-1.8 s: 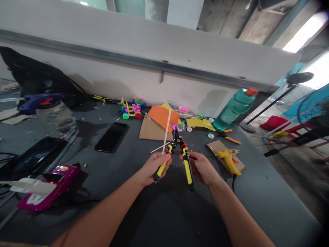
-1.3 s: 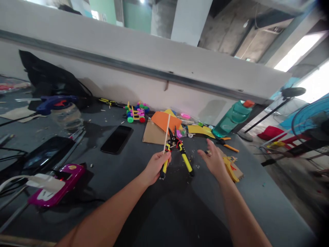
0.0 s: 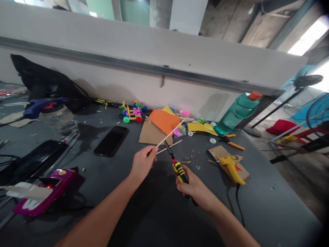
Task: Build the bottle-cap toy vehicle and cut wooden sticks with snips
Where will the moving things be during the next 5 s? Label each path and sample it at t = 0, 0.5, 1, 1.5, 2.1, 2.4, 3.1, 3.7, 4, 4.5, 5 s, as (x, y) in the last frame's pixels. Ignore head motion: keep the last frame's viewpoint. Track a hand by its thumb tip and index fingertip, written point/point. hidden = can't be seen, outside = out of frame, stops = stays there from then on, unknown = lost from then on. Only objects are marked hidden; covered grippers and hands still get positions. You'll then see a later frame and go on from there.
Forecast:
long wooden stick: (170, 134) (171, 140) (175, 138) (175, 140) (174, 141) (174, 141) (174, 141) (175, 141) (176, 144) (177, 144) (176, 142)

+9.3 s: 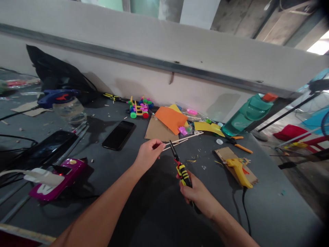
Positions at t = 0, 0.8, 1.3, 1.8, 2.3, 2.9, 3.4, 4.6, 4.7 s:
right hand: (183, 190)/(179, 179) (181, 193)/(176, 180) (181, 194)/(177, 183) (179, 194)/(175, 181) (180, 191)/(177, 180) (181, 188)/(178, 177) (180, 184)/(178, 175) (181, 187)/(177, 176) (181, 187)/(177, 176)

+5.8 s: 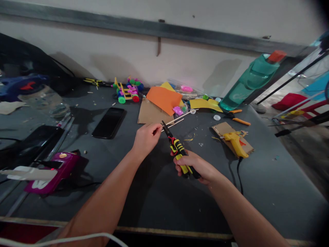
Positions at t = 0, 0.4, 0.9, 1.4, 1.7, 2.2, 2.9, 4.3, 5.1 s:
yellow and black snips: (176, 145) (176, 146) (176, 146) (175, 146) (178, 140) (179, 139) (180, 137) (175, 139) (175, 138)
short wooden stick piece: hidden hidden hidden hidden (162, 123) (163, 124) (158, 127) stops

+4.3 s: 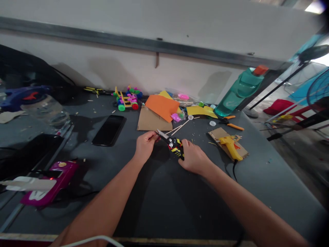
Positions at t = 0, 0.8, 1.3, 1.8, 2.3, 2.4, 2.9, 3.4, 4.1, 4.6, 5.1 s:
left hand: (158, 136)/(161, 138) (159, 135)/(161, 135) (158, 135)/(161, 137) (160, 135)/(161, 136) (159, 135)/(161, 133) (159, 134)/(160, 133) (158, 135)/(159, 134) (159, 134)/(159, 132) (159, 135)/(159, 134) (159, 132)/(161, 132) (158, 134)/(161, 133)

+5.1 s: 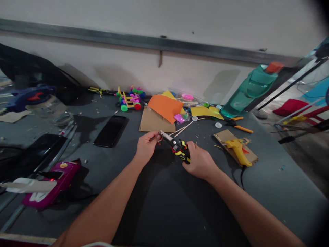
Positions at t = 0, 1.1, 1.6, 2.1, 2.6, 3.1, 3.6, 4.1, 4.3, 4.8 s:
yellow and black snips: (178, 148) (196, 136) (192, 138) (201, 140) (209, 143) stops
long wooden stick: (184, 129) (184, 129) (184, 129) (184, 129) (183, 129) (186, 128) (201, 177) (221, 137) (206, 146) (202, 144)
short wooden stick piece: (158, 135) hidden hidden hidden (162, 136) (163, 135) (177, 146) (181, 147) (182, 149) (170, 144)
left hand: (161, 136)/(164, 135) (160, 139)/(161, 138) (158, 140)/(159, 141) (158, 137)/(159, 137) (163, 137)/(165, 139) (164, 139)/(165, 137) (179, 150)/(176, 153) (181, 151)/(181, 157) (181, 153)/(181, 159) (170, 147)/(168, 151)
right hand: (185, 161)/(186, 149) (195, 146)/(208, 135) (193, 149)/(204, 134) (197, 146)/(211, 140) (178, 135)/(177, 134) (178, 136)/(176, 135) (200, 146)/(198, 145) (200, 146)/(194, 148) (190, 151)/(188, 152) (190, 148)/(189, 154)

